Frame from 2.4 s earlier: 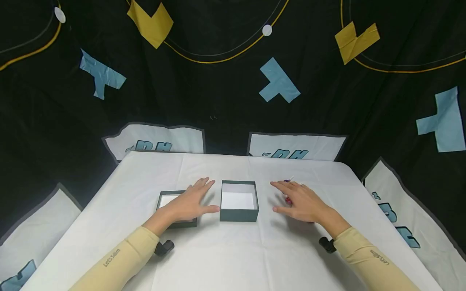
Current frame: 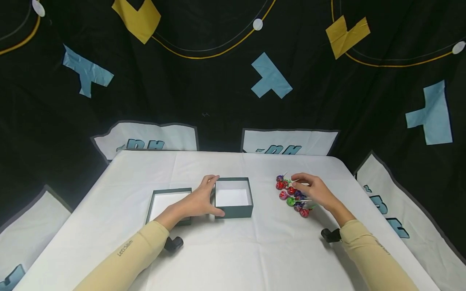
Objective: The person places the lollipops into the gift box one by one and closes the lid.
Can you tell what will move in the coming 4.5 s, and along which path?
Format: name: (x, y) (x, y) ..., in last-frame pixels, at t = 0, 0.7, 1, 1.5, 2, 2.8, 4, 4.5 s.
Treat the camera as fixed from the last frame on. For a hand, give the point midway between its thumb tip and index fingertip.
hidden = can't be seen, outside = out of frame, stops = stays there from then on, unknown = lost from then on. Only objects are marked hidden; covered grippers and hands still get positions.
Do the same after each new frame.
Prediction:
right hand: (285, 180) (294, 179) (296, 182) (295, 186) (295, 189) stops

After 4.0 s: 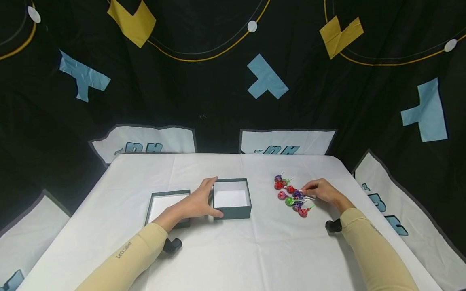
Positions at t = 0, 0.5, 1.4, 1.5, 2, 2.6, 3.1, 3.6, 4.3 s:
red lollipop: (292, 189) (293, 187) (291, 183) (290, 183) (289, 186) (284, 183) (271, 178) (260, 179) (240, 181)
right hand: (296, 191) (296, 190) (293, 186) (293, 186) (292, 185) (286, 182) (275, 178) (264, 179) (245, 180)

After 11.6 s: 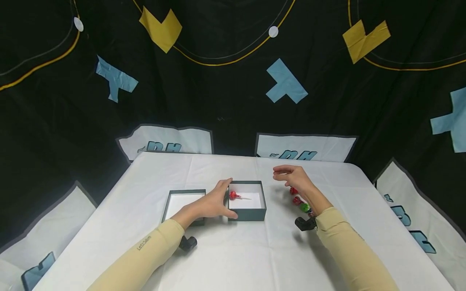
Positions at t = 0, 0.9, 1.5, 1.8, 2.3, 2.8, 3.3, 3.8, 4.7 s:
right hand: (267, 172) (284, 172) (292, 173) (296, 175) (300, 177) (301, 183) (301, 186) stops

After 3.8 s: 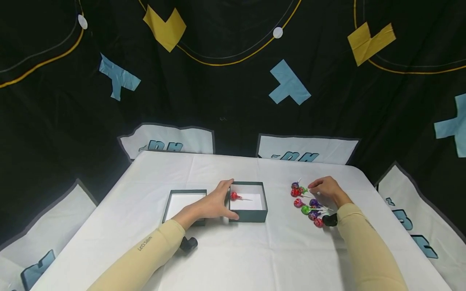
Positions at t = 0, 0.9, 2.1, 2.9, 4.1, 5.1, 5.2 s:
green lollipop: (302, 190) (302, 189) (303, 188) (297, 184) (285, 181) (268, 184) (266, 184)
right hand: (303, 189) (304, 190) (305, 192) (299, 188) (287, 185) (273, 188) (271, 189)

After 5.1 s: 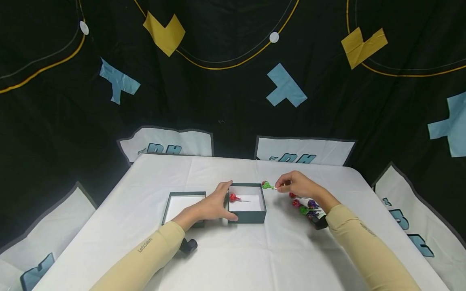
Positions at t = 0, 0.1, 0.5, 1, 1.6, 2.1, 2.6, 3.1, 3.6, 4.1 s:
green lollipop: (267, 185) (265, 185) (259, 188) (249, 190) (241, 194) (237, 198) (234, 201) (236, 205) stops
right hand: (271, 189) (269, 190) (263, 191) (254, 193) (247, 198) (242, 200) (241, 202) (241, 206) stops

